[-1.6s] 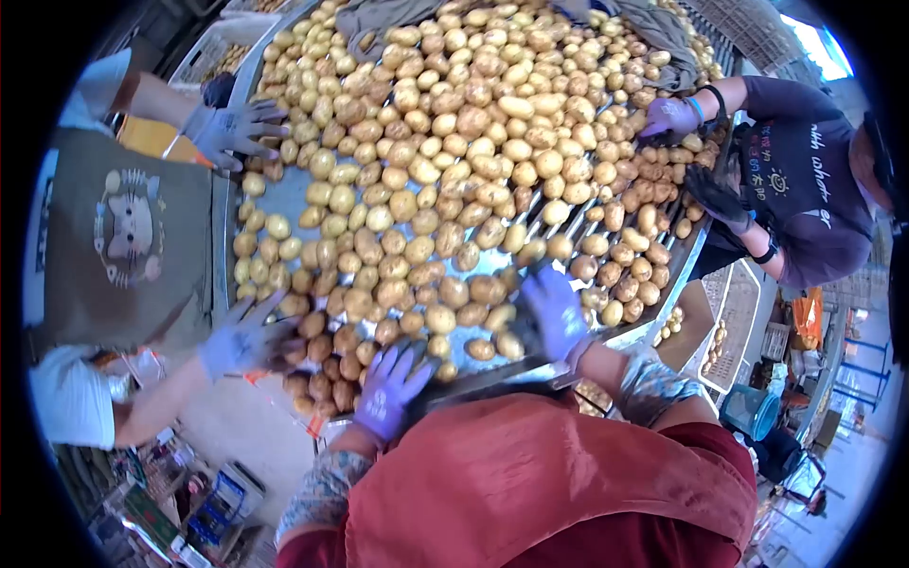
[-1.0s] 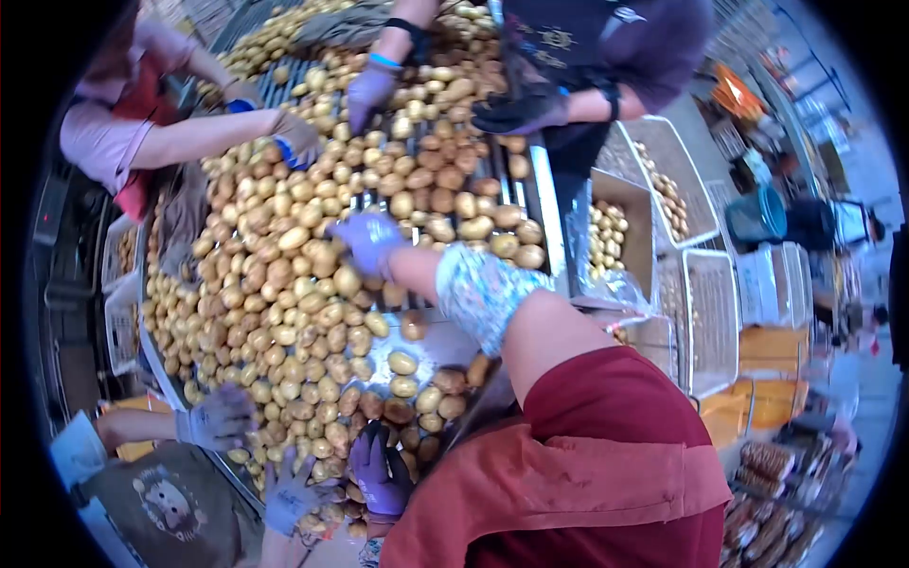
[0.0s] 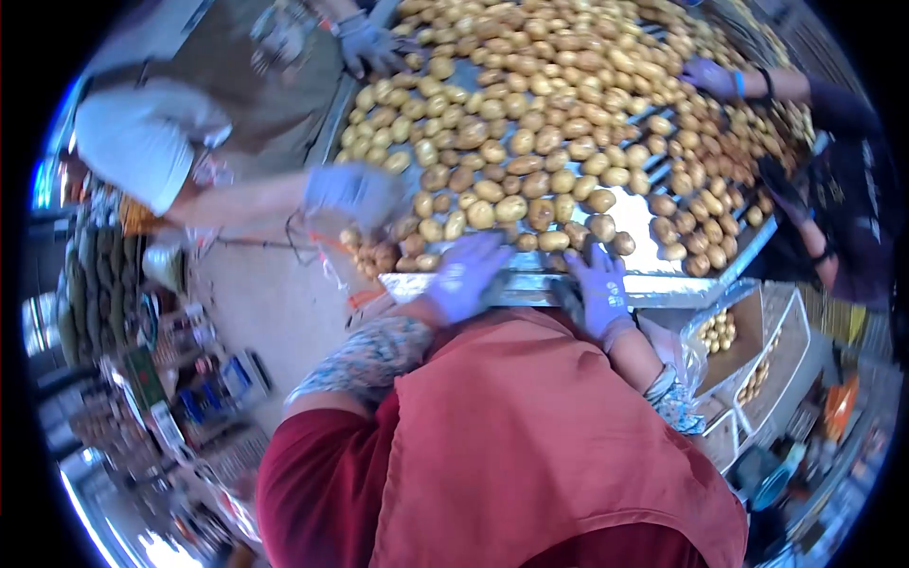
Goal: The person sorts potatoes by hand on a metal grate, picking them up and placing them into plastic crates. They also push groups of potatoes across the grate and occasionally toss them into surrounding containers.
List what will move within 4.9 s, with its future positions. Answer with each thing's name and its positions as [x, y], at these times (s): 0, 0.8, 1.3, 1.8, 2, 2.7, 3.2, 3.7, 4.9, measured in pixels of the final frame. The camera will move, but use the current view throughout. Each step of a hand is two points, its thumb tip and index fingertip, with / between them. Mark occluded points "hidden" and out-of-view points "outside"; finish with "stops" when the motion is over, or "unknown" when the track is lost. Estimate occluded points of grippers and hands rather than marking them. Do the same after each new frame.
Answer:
left hand: [501, 279]/[512, 252] [506, 285]/[516, 257] [553, 286]/[578, 263] [496, 279]/[515, 258] [484, 269]/[501, 242] [498, 249]/[507, 212] [512, 208]/[518, 178] [529, 245]/[552, 227] [484, 267]/[490, 247]
right hand: [575, 282]/[585, 251] [535, 174]/[526, 155] [800, 394]/[810, 398] [773, 440]/[783, 450] [742, 364]/[760, 363] [566, 186]/[570, 159] [577, 91]/[593, 81] [674, 139]/[678, 129] [570, 173]/[565, 140]

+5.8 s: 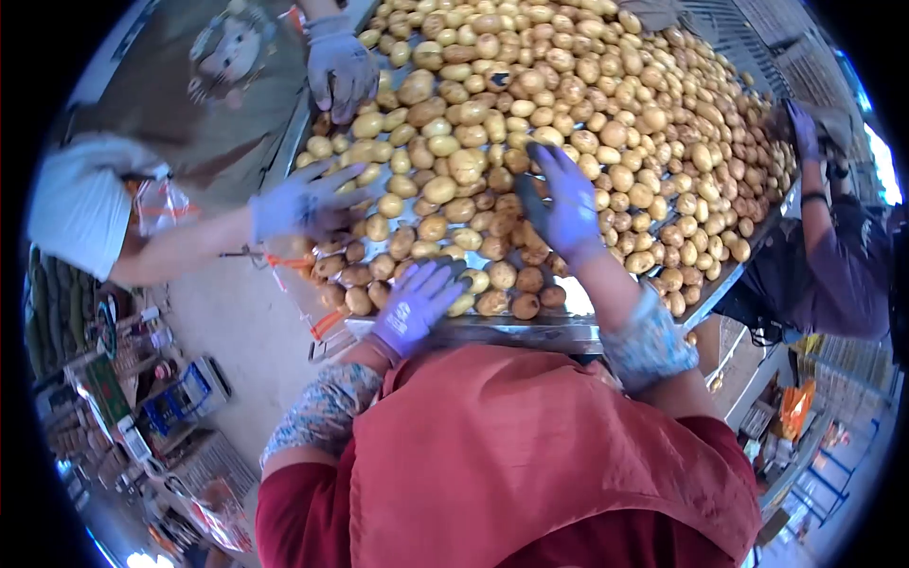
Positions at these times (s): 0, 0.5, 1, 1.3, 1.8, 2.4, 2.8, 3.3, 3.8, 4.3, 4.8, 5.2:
handful of small potatoes: hidden hidden hidden hidden hidden [649, 436] [616, 425] hidden hidden hidden hidden hidden
small yellow potato: hidden hidden hidden hidden hidden [506, 238] [613, 420] hidden hidden hidden hidden hidden
left hand: [439, 309]/[463, 287] [416, 294]/[442, 273] [533, 199]/[546, 184] [536, 205]/[548, 198] [533, 249]/[538, 240] [518, 246]/[521, 224] [607, 424]/[638, 408] [416, 354]/[430, 327] [421, 306]/[423, 282] [504, 285]/[521, 253] [459, 268]/[489, 243] [462, 318]/[476, 286]
right hand: [514, 199]/[519, 173] [624, 266]/[631, 249] [573, 259]/[572, 233] [549, 266]/[536, 229] [575, 205]/[571, 199] [658, 439]/[655, 429] [625, 428]/[623, 401] [683, 408]/[677, 399] [805, 439]/[823, 402] [785, 457]/[811, 434] [776, 423]/[810, 404] [542, 279]/[544, 248]

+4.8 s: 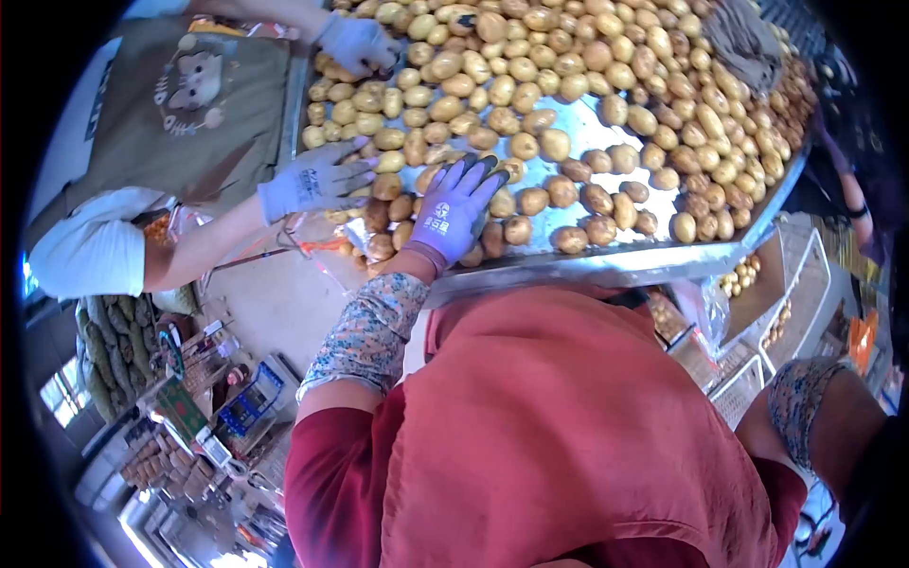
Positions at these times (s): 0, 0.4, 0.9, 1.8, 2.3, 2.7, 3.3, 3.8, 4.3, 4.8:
round tan potato: hidden hidden hidden hidden hidden hidden hidden hidden outside [589, 37]
left hand: [478, 211]/[504, 179] [489, 263]/[497, 227] [496, 241]/[505, 209] [501, 253]/[512, 220] [479, 198]/[489, 160] [470, 257]/[472, 219] [520, 262]/[531, 226] [513, 111]/[509, 70] [543, 213]/[558, 186] [516, 208]/[505, 165]
right hand: [852, 372]/[891, 349] [569, 207]/[563, 172] [471, 123]/[461, 116] [720, 356]/[711, 340] [605, 227]/[620, 196] [571, 147]/[568, 109] [554, 234]/[548, 203] [579, 93]/[579, 72] outside [606, 12]/[564, 36]

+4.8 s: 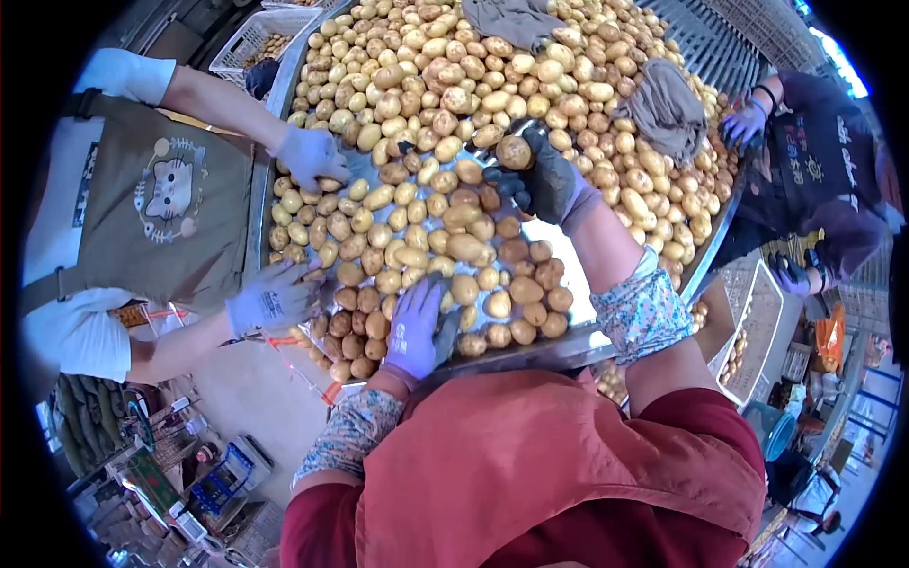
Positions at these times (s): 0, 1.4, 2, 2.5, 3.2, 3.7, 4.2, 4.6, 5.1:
left hand: [455, 318]/[443, 282] [457, 349]/[464, 321] [491, 312]/[497, 276] [444, 314]/[452, 290] [457, 278]/[458, 261] [458, 271]/[462, 260] [451, 265]/[446, 253] [468, 302]/[475, 284] [495, 306]/[502, 301]
right hand: [530, 125]/[492, 153] [557, 203]/[560, 176] [532, 214]/[536, 180] [592, 185]/[587, 177] [548, 202]/[547, 188] [507, 286]/[510, 273] [506, 306]/[503, 299] [518, 292]/[515, 272] [560, 195]/[555, 177]

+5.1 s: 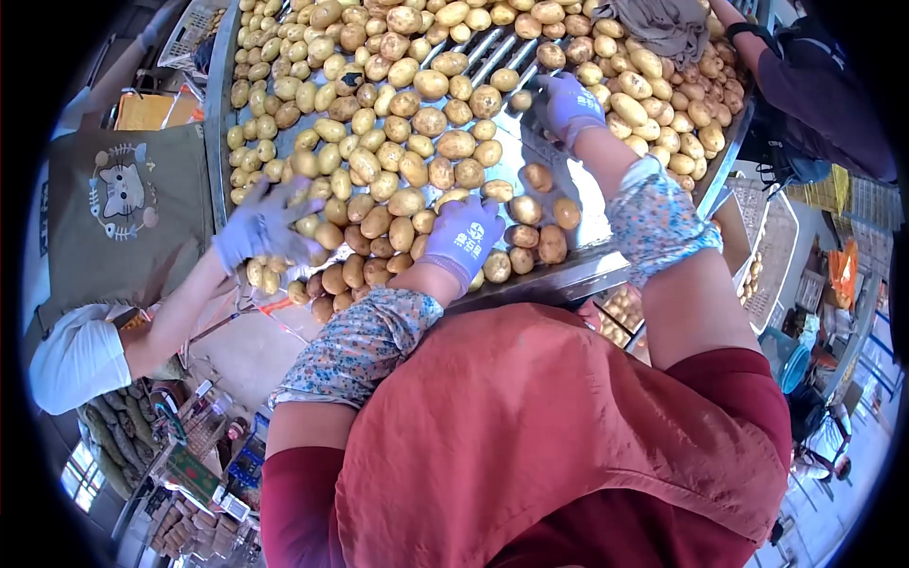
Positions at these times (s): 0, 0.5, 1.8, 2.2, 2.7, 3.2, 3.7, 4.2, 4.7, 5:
small oval potato: hidden [448, 243] [639, 368] hidden hidden hidden hidden hidden hidden hidden
small pale potato: hidden hidden hidden hidden hidden hidden [406, 315] [392, 304] hidden hidden
left hand: [479, 234]/[486, 228] [441, 236]/[463, 231] [627, 381]/[659, 369] [479, 321]/[493, 289] [440, 332]/[437, 303] [426, 285]/[427, 253] [413, 293]/[410, 245] [407, 281]/[402, 245] [423, 225]/[434, 195] [428, 216]/[434, 197]
right hand: [540, 103]/[533, 84] [505, 154]/[499, 141] [667, 346]/[652, 324] [681, 366]/[677, 358] [495, 285]/[493, 261] [491, 221]/[468, 200] [426, 185]/[408, 177] [454, 137]/[435, 111] [462, 49]/[448, 36] [478, 94]/[471, 78]

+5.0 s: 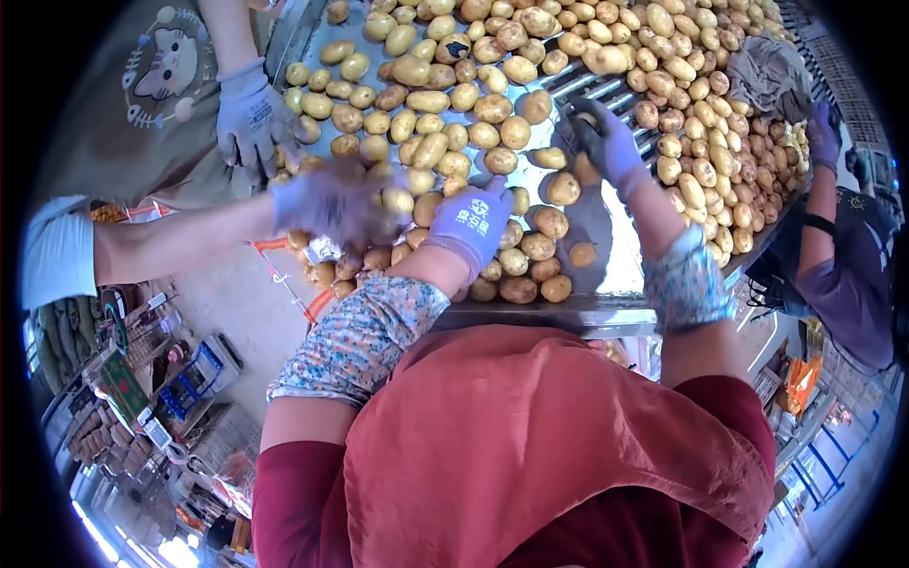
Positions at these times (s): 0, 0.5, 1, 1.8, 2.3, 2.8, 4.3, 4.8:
oval tan potato: hidden hidden hidden hidden hidden hidden [513, 272] [479, 241]
left hand: [485, 217]/[495, 201] [580, 377]/[611, 342] [542, 319]/[569, 296] [467, 269]/[477, 234] [501, 286]/[518, 264] [513, 306]/[532, 284] [531, 265]/[528, 235] [473, 230]/[484, 214]
right hand: [577, 123]/[574, 105] [596, 354]/[589, 316] [633, 411]/[634, 402] [594, 113]/[608, 81] [603, 210]/[613, 180] [734, 244]/[757, 237] outside [493, 27]/[481, 10]

